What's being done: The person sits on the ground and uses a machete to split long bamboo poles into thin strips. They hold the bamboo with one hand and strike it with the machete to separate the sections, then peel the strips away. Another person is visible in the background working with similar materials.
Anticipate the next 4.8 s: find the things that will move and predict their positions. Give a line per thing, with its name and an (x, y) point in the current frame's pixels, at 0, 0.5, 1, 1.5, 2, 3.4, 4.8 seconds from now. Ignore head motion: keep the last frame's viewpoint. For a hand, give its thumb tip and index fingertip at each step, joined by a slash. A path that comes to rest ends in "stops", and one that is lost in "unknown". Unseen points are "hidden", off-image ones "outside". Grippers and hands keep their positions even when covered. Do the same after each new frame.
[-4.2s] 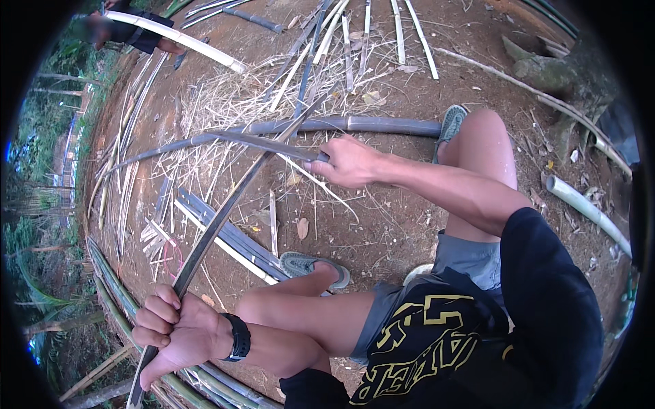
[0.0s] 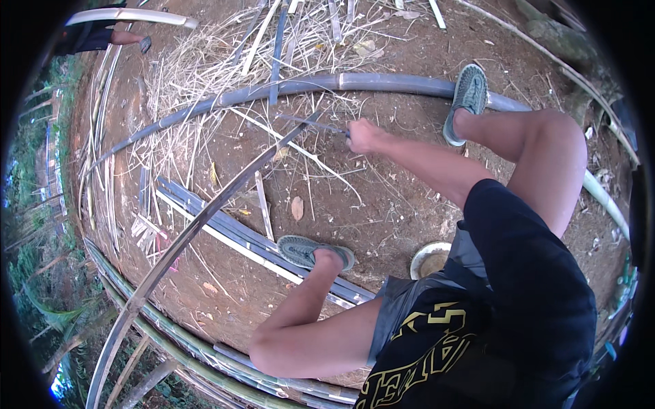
machete with wooden handle: (323, 127) (323, 131) (348, 122) (380, 129) (376, 143) (391, 171) (382, 156)
long split bamboo strip: hidden hidden (186, 236) (179, 226) (143, 288) (181, 296) (163, 300)
right hand: (353, 141)/(357, 139) (362, 139)/(364, 134) (375, 136)/(377, 134) (400, 152)/(405, 146) (370, 170)/(377, 161) (276, 28)/(271, 35) (411, 189)/(417, 167)

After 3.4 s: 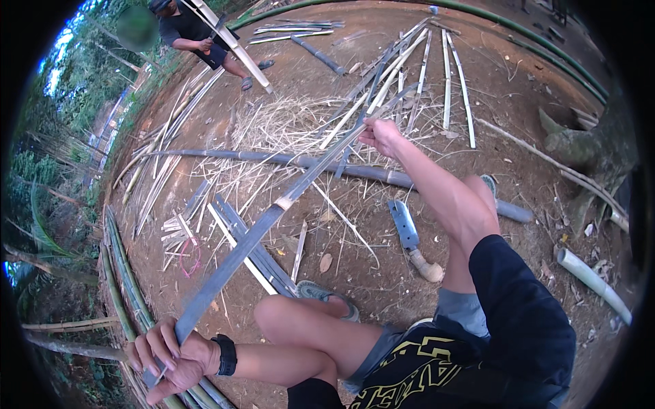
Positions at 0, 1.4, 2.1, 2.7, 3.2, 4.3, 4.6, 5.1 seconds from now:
machete with wooden handle: (408, 236) (404, 235) (405, 234) (318, 168) (249, 225) (292, 217) (340, 164) (354, 160)
long split bamboo strip: (271, 215) (257, 211) (251, 216) (240, 221) (241, 231) (245, 232) (276, 210) (274, 206)
left hand: (144, 399)/(144, 370) (144, 332)/(178, 318) (146, 334)/(178, 320) (144, 332)/(185, 319) (148, 325)/(187, 320) (145, 320)/(182, 320) stops
right hand: (364, 120)/(360, 124) (421, 272)/(429, 256) (417, 265)/(424, 250) (370, 208)/(374, 206) (329, 251)/(336, 235) (348, 238)/(355, 235) (364, 190)/(374, 194) (378, 191)/(384, 193)

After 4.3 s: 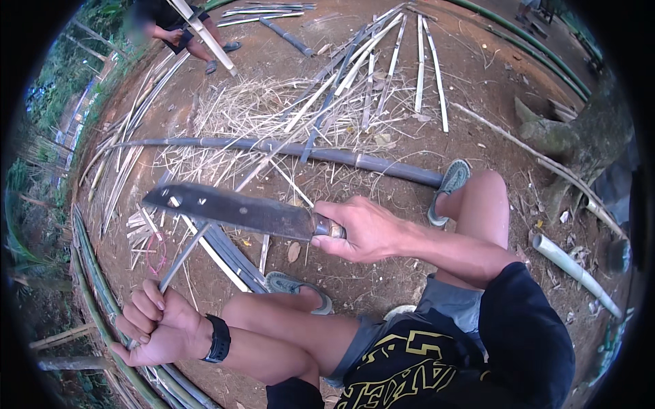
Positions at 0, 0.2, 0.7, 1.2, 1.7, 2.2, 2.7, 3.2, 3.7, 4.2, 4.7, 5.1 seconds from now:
machete with wooden handle: (256, 215) (313, 146) (327, 142) (339, 133) (322, 154) (315, 162) (306, 223) (288, 251) (315, 199) (308, 197) (388, 193) (369, 226)
long split bamboo strip: (205, 229) (238, 202) (236, 196) (241, 185) (235, 193) (233, 208) (221, 236) (229, 222) (225, 239) (228, 240) (222, 235) (224, 240)
left hand: (110, 341)/(146, 337) (111, 340)/(149, 335) (109, 341)/(145, 337) (109, 348)/(142, 345) (115, 349)/(139, 335) (102, 398)/(127, 393) unknown
right hand: (321, 230)/(328, 225) (337, 175)/(347, 179) (352, 175)/(357, 178) (355, 167)/(361, 168) (339, 188)/(348, 192) (335, 193)/(339, 196) (330, 240)/(336, 235) (328, 245)/(329, 241) (344, 211)/(346, 209) (345, 203)/(349, 200) (389, 208)/(400, 210) (363, 242)/(374, 240)

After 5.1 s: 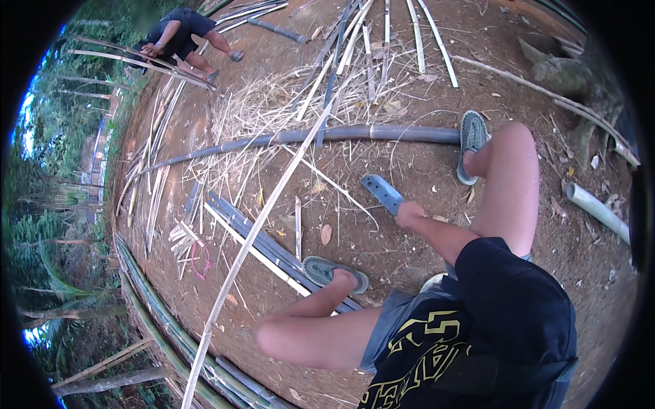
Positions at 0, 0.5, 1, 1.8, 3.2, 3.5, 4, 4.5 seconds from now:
machete with wooden handle: (389, 198) (396, 204) (396, 204) (395, 200) (288, 186) (271, 206) (366, 169) (368, 190)
long split bamboo strip: (251, 237) (255, 239) (218, 247) (225, 235) (225, 242) (227, 241) (229, 240) (185, 266)
left hand: outside outside (136, 360)/(144, 337) (136, 325)/(161, 307) (150, 325)/(177, 300) (150, 325)/(177, 302) (150, 332)/(174, 312) (65, 365)/(87, 373)
right hand: (389, 215)/(401, 211) (281, 183)/(278, 194) (214, 244)/(208, 261) (421, 231)/(427, 213) (331, 216)/(351, 213) (322, 234)/(341, 229) (379, 183)/(397, 192) (370, 201)/(376, 208)

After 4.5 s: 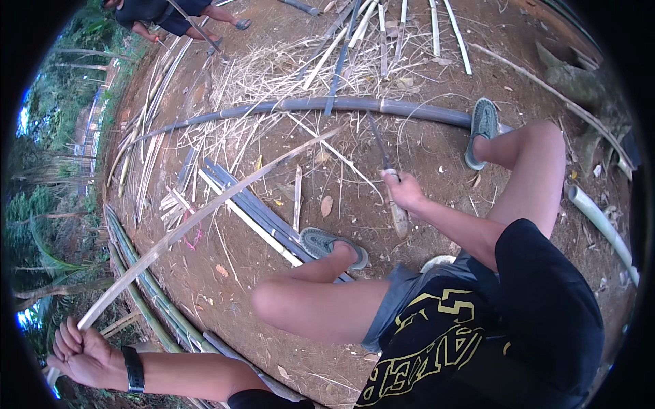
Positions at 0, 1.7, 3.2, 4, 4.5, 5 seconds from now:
machete with wooden handle: (385, 160) (342, 151) (401, 156) (401, 156) (401, 156) (393, 155)
long split bamboo strip: (179, 232) (209, 207) hidden (298, 91) (208, 229) (219, 230)
left hand: (48, 352)/(70, 360) (36, 275)/(50, 286) unknown
right hand: (381, 173)/(385, 182) (358, 165)/(367, 170) (298, 134)/(300, 119) (265, 152)/(255, 158) (376, 153)/(384, 151) (419, 185)/(421, 170)

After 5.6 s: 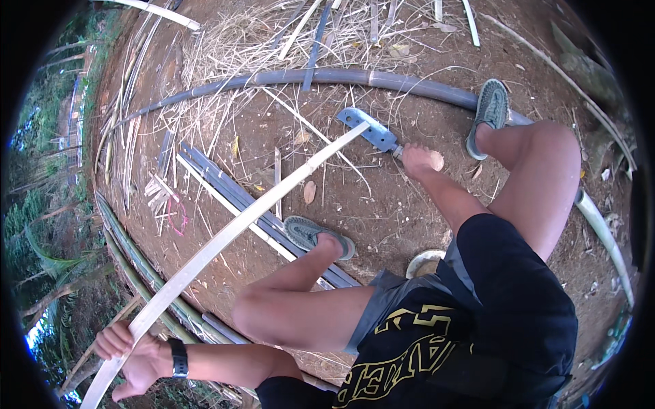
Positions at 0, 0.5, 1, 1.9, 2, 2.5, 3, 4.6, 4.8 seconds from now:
machete with wooden handle: (381, 137) (325, 157) (306, 211) (360, 187) (337, 190) (367, 183) (341, 200) (327, 206) (355, 187)
long split bamboo strip: (205, 256) (188, 272) (195, 286) (204, 275) (207, 271) (202, 279) (209, 285) (200, 280) (198, 285)
left hand: (107, 392)/(115, 359) (98, 388)/(100, 355) (101, 370)/(118, 357) (104, 368)/(119, 354) (105, 368)/(119, 353) (115, 376)/(122, 355) (118, 393)/(125, 365) (110, 381)/(115, 350) (114, 376)/(120, 350)
right hand: (411, 162)/(410, 149) (349, 186)/(360, 175) (337, 236)/(347, 220) (384, 211)/(384, 201) (374, 217)/(374, 206) (392, 207)/(393, 200) (375, 231)/(372, 217) (373, 229)/(372, 219) (384, 216)/(384, 208)

